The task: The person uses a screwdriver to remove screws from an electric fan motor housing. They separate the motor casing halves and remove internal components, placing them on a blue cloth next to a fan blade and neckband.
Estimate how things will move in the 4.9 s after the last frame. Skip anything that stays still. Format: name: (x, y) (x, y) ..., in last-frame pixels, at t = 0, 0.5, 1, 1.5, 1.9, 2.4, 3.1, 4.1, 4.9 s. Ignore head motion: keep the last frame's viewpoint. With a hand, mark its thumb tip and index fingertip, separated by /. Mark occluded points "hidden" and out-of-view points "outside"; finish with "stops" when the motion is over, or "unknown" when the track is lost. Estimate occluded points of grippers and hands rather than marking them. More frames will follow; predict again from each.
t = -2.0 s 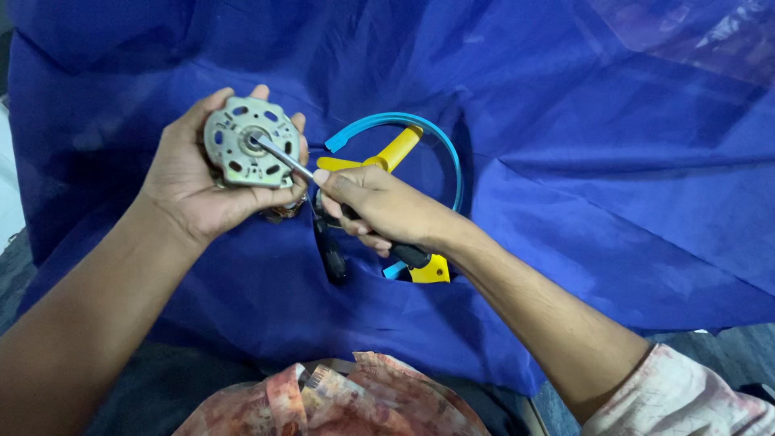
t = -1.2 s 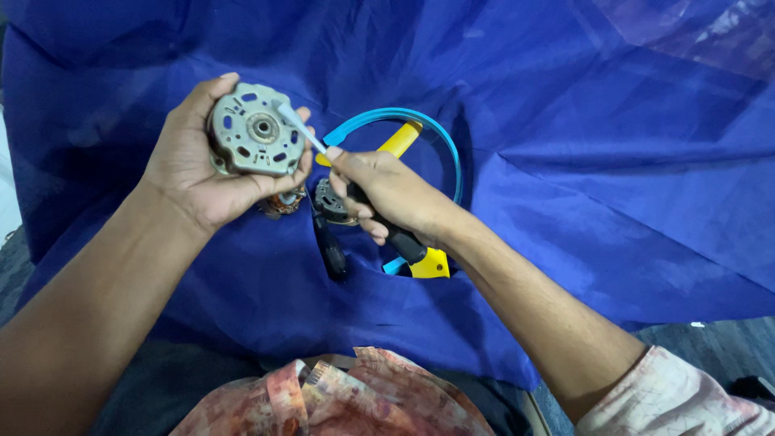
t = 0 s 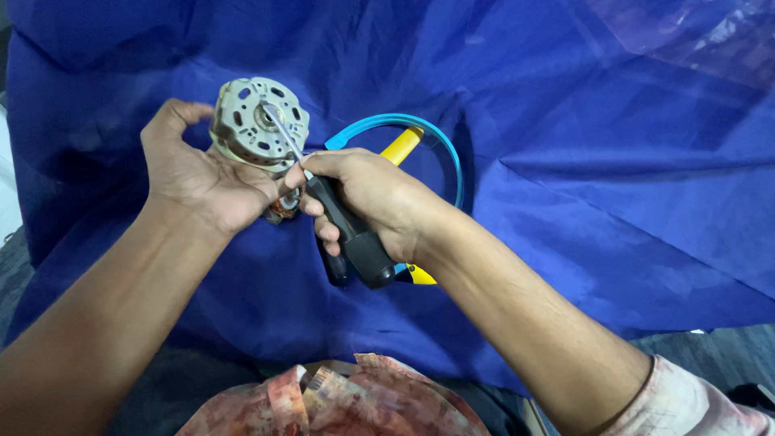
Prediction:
perforated metal motor casing half: (259, 124) (259, 126) (276, 135) (269, 137) (266, 137) (270, 140) (263, 138) (261, 144) (261, 149)
large black-handled flathead screwdriver: (325, 196) (308, 205) (312, 211) (330, 203) (326, 204) (318, 205) (312, 216) (330, 209) (346, 197)
left hand: (196, 100)/(258, 96) (206, 89)/(255, 92) (231, 102)/(274, 106) (223, 98)/(265, 109) (220, 95)/(261, 106) (241, 103)/(271, 114) (280, 132)/(261, 113) (278, 136)/(266, 125) (282, 145)/(273, 135)
right hand: (305, 160)/(289, 185) (292, 170)/(290, 201) (298, 179)/(296, 210) (312, 174)/(302, 193) (307, 176)/(298, 202) (302, 173)/(274, 190) (297, 179)/(289, 211) (303, 164)/(314, 202) (319, 167)/(327, 195)

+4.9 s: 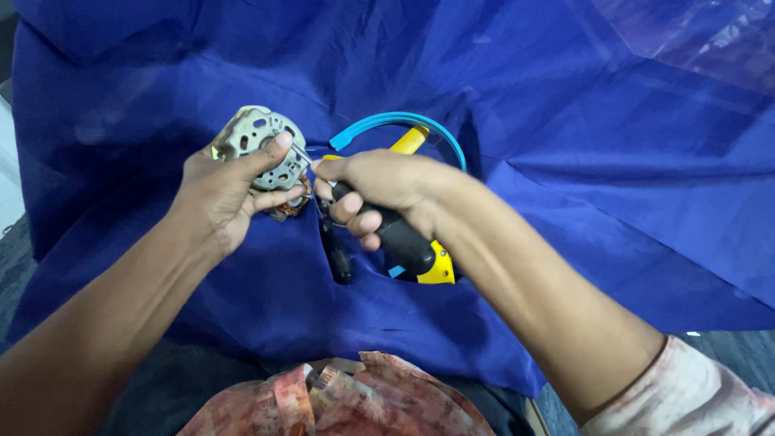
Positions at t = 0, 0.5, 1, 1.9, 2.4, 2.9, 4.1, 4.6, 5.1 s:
perforated metal motor casing half: (262, 148) (256, 145) (271, 161) (283, 167) (277, 170) (279, 175) (279, 183) (266, 153) (271, 147)
large black-handled flathead screwdriver: (346, 196) (330, 206) (355, 215) (356, 248) (366, 242) (367, 248) (361, 262) (354, 249) (336, 197)
left hand: (283, 144)/(274, 133) (272, 137)/(267, 126) (292, 160)/(293, 150) (286, 173)/(300, 163) (286, 185)/(298, 172) (287, 194)/(297, 179) (288, 200)/(297, 186) (236, 134)/(268, 127) (252, 135)/(268, 126)
right hand: (320, 166)/(328, 194) (300, 172)/(308, 196) (311, 163)/(318, 181) (313, 179)/(305, 185) (314, 136)/(309, 180) (305, 143)/(322, 183) (304, 152)/(320, 196) (317, 172)/(312, 180) (319, 126)/(308, 131)

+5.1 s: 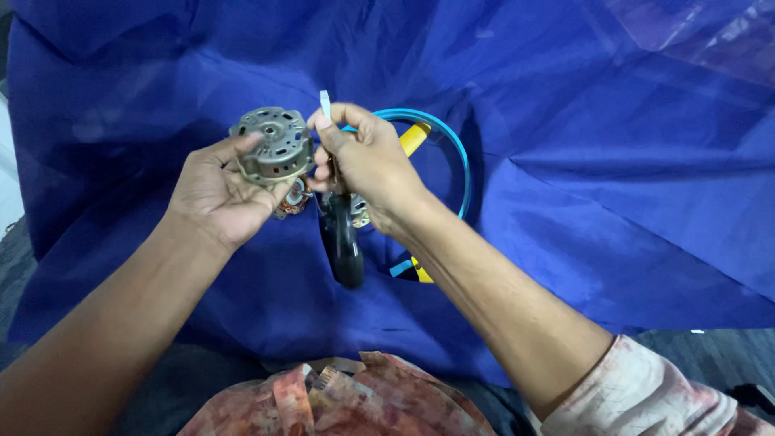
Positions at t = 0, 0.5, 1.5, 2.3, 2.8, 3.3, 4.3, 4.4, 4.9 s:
perforated metal motor casing half: (271, 143) (271, 135) (274, 124) (272, 126) (279, 131) (275, 140) (278, 149) (280, 152) (285, 164)
large black-handled flathead screwdriver: (338, 194) (354, 214) (327, 213) (338, 214) (338, 220) (356, 231) (364, 226) (369, 226) (361, 235)
left hand: (252, 131)/(269, 122) (240, 97)/(280, 110) (232, 79)/(278, 96) (232, 73)/(285, 99) (260, 78)/(286, 102) (277, 101)/(276, 106) (288, 119)/(289, 122) (289, 121)/(291, 126) (279, 121)/(289, 128)
right hand: (320, 121)/(308, 126) (314, 146)/(299, 157) (296, 131)/(280, 147) (294, 144)/(281, 162) (297, 143)/(285, 166) (300, 147)/(296, 175) (313, 162)/(319, 185) (313, 160)/(317, 185) (310, 164)/(308, 186)

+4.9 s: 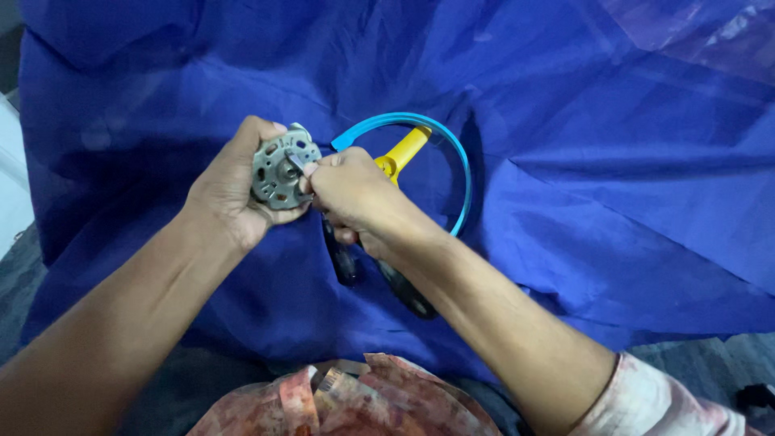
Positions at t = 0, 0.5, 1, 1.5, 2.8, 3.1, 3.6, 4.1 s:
perforated metal motor casing half: (285, 170) (272, 171) (256, 170) (274, 169) (295, 171) (350, 150) (363, 196) (359, 205)
large black-handled flathead screwdriver: (361, 239) (371, 235) (348, 245) (370, 212) (372, 193) (414, 183) (412, 218) (354, 221)
left hand: (278, 128)/(289, 134) (290, 147)/(285, 157) (214, 137)/(260, 140) (217, 161)/(273, 139) (288, 175)/(307, 166) (262, 161)/(292, 169) (255, 162)/(282, 165) (261, 159)/(281, 166)
right hand: (310, 170)/(308, 191) (310, 185)/(315, 196) (303, 186)/(299, 198) (293, 158)/(316, 177) (283, 196)/(314, 134) (336, 161)/(380, 137) (351, 212)/(386, 178) (288, 207)/(300, 192)

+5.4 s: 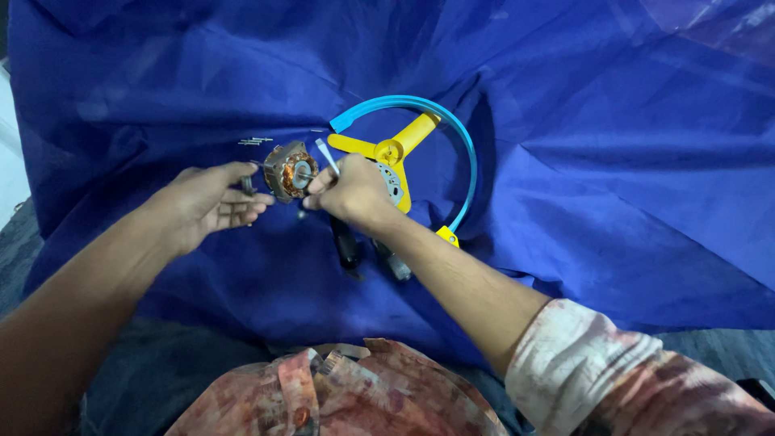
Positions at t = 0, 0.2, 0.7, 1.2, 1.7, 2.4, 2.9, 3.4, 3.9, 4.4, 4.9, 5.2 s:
perforated metal motor casing half: (386, 184) (386, 184) (386, 184) (386, 184) (386, 184) (369, 190) (365, 179) (347, 125) (344, 83) (291, 61) (266, 70) (277, 100)
large black-handled flathead screwdriver: (362, 213) (376, 218) (379, 237) (391, 207) (399, 177) (425, 201) (414, 205) (394, 214) (400, 203) (423, 113) (427, 176) (408, 195)
metal retaining ring: (247, 184) (251, 187) (263, 190) (306, 176) (325, 151) (250, 206) (251, 202) (254, 204) (259, 208) hidden hidden hidden
dark toothed spring washer: (356, 275) (356, 275) (340, 229) (320, 175) (327, 151) (249, 204) (251, 202) hidden hidden hidden hidden hidden
left hand: (249, 167)/(258, 188) (241, 177)/(258, 187) (252, 176)/(272, 180) (298, 159)/(318, 153) (310, 147)/(332, 131) (253, 192)/(254, 192) (246, 200)/(231, 193) (355, 162)/(330, 69) (362, 156)/(342, 22) (294, 78)/(291, 29) (180, 38)/(284, 58) (202, 68)/(307, 85)
right hand: (309, 205)/(316, 195) (347, 227)/(360, 215) (350, 237)/(359, 235) (333, 169)/(340, 159) (335, 139)/(351, 115) (374, 173)/(394, 173) (352, 200)/(382, 174) (383, 97)/(344, 133) (389, 53)/(344, 112) (501, 33)/(461, 61) (437, 144)/(428, 136) (436, 133)/(435, 153)

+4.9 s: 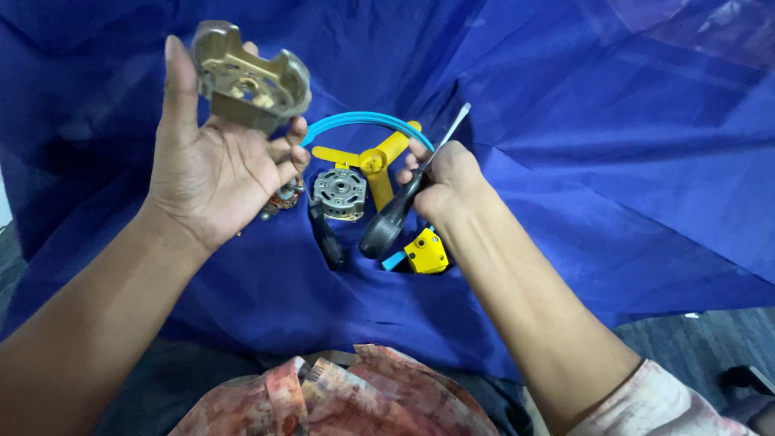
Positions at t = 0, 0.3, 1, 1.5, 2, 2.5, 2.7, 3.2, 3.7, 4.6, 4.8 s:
perforated metal motor casing half: (251, 80) (262, 109) (262, 102) (272, 98) (273, 82) (275, 82) (272, 75) (265, 69) (268, 70) (271, 72) (281, 78)
large black-handled flathead screwdriver: (415, 179) (397, 200) (373, 164) (359, 177) (349, 166) (358, 166) (355, 163) (352, 153) (354, 156) (355, 170) (356, 174)
left hand: (160, 49)/(268, 66) (184, 78)/(292, 93) (189, 62)/(289, 94) (201, 53)/(292, 86) (193, 34)/(292, 83) (195, 36)/(292, 72) (193, 34)/(289, 65) (175, 31)/(288, 72) (183, 41)/(290, 75) (187, 35)/(297, 78) (201, 43)/(306, 82)
right hand: (424, 147)/(415, 140) (423, 137)/(423, 157) (353, 129)/(338, 138) (344, 162)/(331, 144) (334, 151)/(317, 134) (347, 149)/(335, 131) (346, 149)/(332, 133) (342, 136)/(328, 121) (342, 138)/(332, 126) (325, 130)/(312, 140) (328, 141)/(310, 155)

